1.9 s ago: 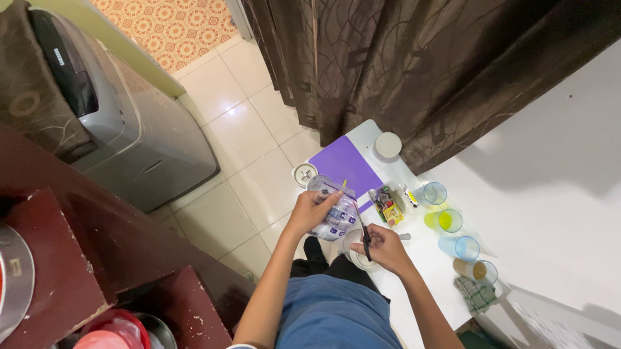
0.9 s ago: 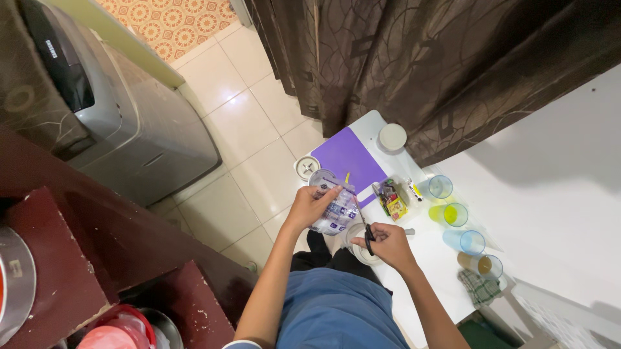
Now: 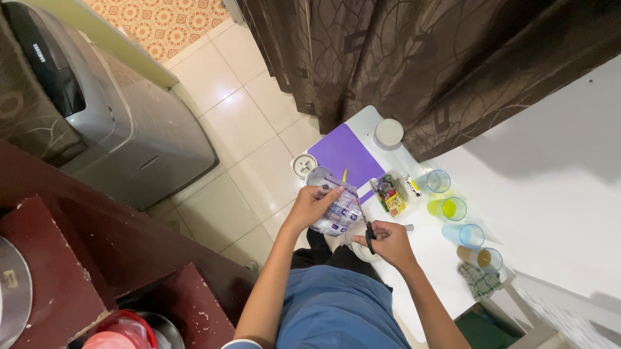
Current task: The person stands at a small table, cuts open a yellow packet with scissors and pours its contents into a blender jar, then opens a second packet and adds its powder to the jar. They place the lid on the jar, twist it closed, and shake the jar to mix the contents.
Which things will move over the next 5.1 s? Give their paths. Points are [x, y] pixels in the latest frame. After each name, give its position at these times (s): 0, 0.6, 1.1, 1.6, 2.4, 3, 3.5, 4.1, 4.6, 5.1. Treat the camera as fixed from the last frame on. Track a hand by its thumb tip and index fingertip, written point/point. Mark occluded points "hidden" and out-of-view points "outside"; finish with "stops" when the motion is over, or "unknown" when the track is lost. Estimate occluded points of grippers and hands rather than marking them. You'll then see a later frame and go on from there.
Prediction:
clear plastic packet with purple print: [336, 207] [336, 208] [336, 208] [339, 213] [344, 214] [348, 216] stops
left hand: [340, 191]/[339, 201] [342, 192]/[341, 202] [340, 192]/[338, 202] [345, 196]/[345, 202] [349, 195]/[348, 204] [355, 199]/[353, 206] stops

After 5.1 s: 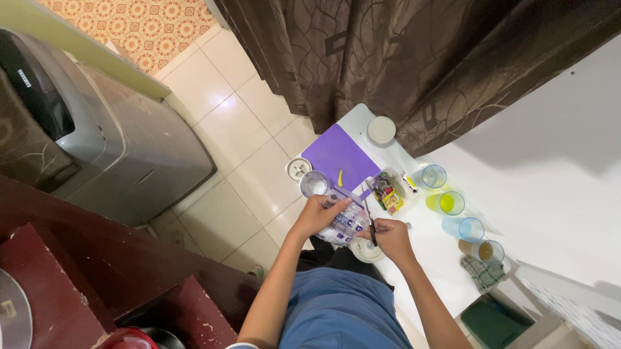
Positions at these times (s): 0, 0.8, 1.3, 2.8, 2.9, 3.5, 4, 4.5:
clear plastic packet with purple print: [343, 220] [332, 208] [307, 204] [300, 220] stops
black-handled scissors: [372, 225] [383, 197] [358, 191] stops
left hand: [348, 202]/[346, 212] [329, 189]/[332, 199] [297, 186]/[304, 195] [285, 196]/[291, 212] [286, 196]/[293, 212] [290, 193]/[294, 210] [292, 190]/[294, 207] [291, 188]/[294, 202]
right hand: [360, 235]/[370, 237] [388, 208]/[393, 209] [357, 199]/[364, 199] [315, 210]/[309, 216] stops

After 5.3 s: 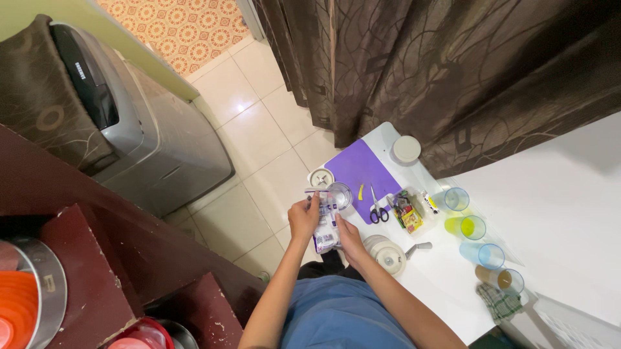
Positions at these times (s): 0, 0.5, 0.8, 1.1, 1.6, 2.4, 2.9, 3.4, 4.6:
clear plastic packet with purple print: [325, 223] [325, 223] [325, 222] [325, 222] [326, 221] [327, 222] [329, 218] [332, 212] [405, 205]
left hand: [317, 194]/[317, 208] [316, 193]/[316, 207] [317, 193]/[316, 208] [317, 193]/[317, 206] [317, 192]/[316, 207] [313, 205]/[317, 206] [311, 207]/[317, 202] [313, 204]/[320, 199] [394, 203]/[395, 191]
right hand: [338, 216]/[326, 219] [340, 214]/[326, 219] [339, 214]/[327, 217] [339, 213]/[326, 217] [339, 212]/[326, 217] [344, 212]/[334, 215] [350, 213]/[344, 210] [338, 228]/[348, 206] [420, 218]/[417, 213]

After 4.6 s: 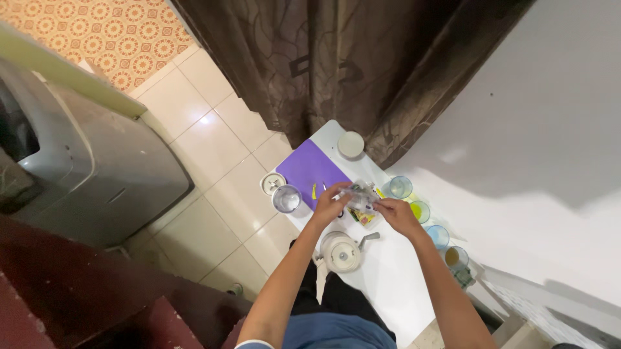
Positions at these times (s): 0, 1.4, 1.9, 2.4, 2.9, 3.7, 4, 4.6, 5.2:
translucent gray-blue tumbler: [397, 188] [397, 188] [397, 188] [398, 191] [404, 196] [391, 220] [361, 226] [319, 212] [308, 201]
left hand: [350, 195]/[350, 184] [366, 204]/[368, 199] [343, 213]/[346, 209] [322, 228]/[326, 224] [320, 228]/[324, 224] [327, 245]/[326, 239] [307, 240]/[305, 233] [284, 216]/[281, 208] [292, 205]/[286, 193]
right hand: [376, 208]/[374, 203] [394, 209]/[398, 200] [395, 201]/[406, 177] [406, 198]/[399, 179] [402, 209]/[403, 183] [375, 229]/[394, 195] [348, 237]/[367, 203] [316, 221]/[329, 192] [311, 216]/[316, 185]

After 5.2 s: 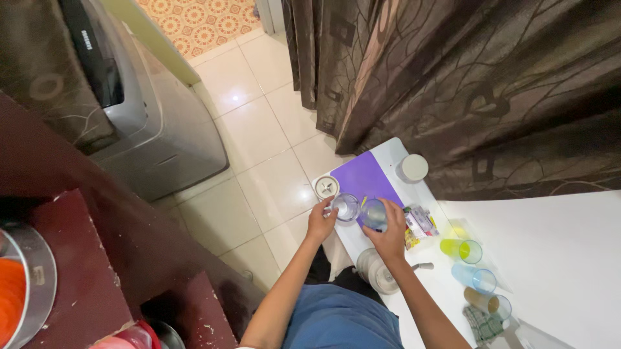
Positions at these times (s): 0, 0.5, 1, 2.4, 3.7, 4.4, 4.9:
right hand: [365, 229]/[380, 200] [363, 227]/[375, 196] [361, 227]/[371, 196] stops

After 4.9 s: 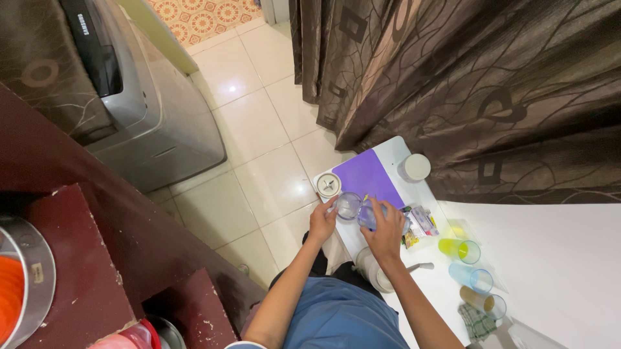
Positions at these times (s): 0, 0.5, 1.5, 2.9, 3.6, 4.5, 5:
translucent gray-blue tumbler: [377, 215] [379, 215] [380, 215] [383, 216] [387, 215] [391, 211] [389, 208]
right hand: [362, 229]/[371, 197] [363, 229]/[371, 197] [364, 228]/[372, 197] [367, 226]/[372, 196] [367, 228]/[371, 197] [372, 224]/[368, 195] [371, 220]/[363, 195]

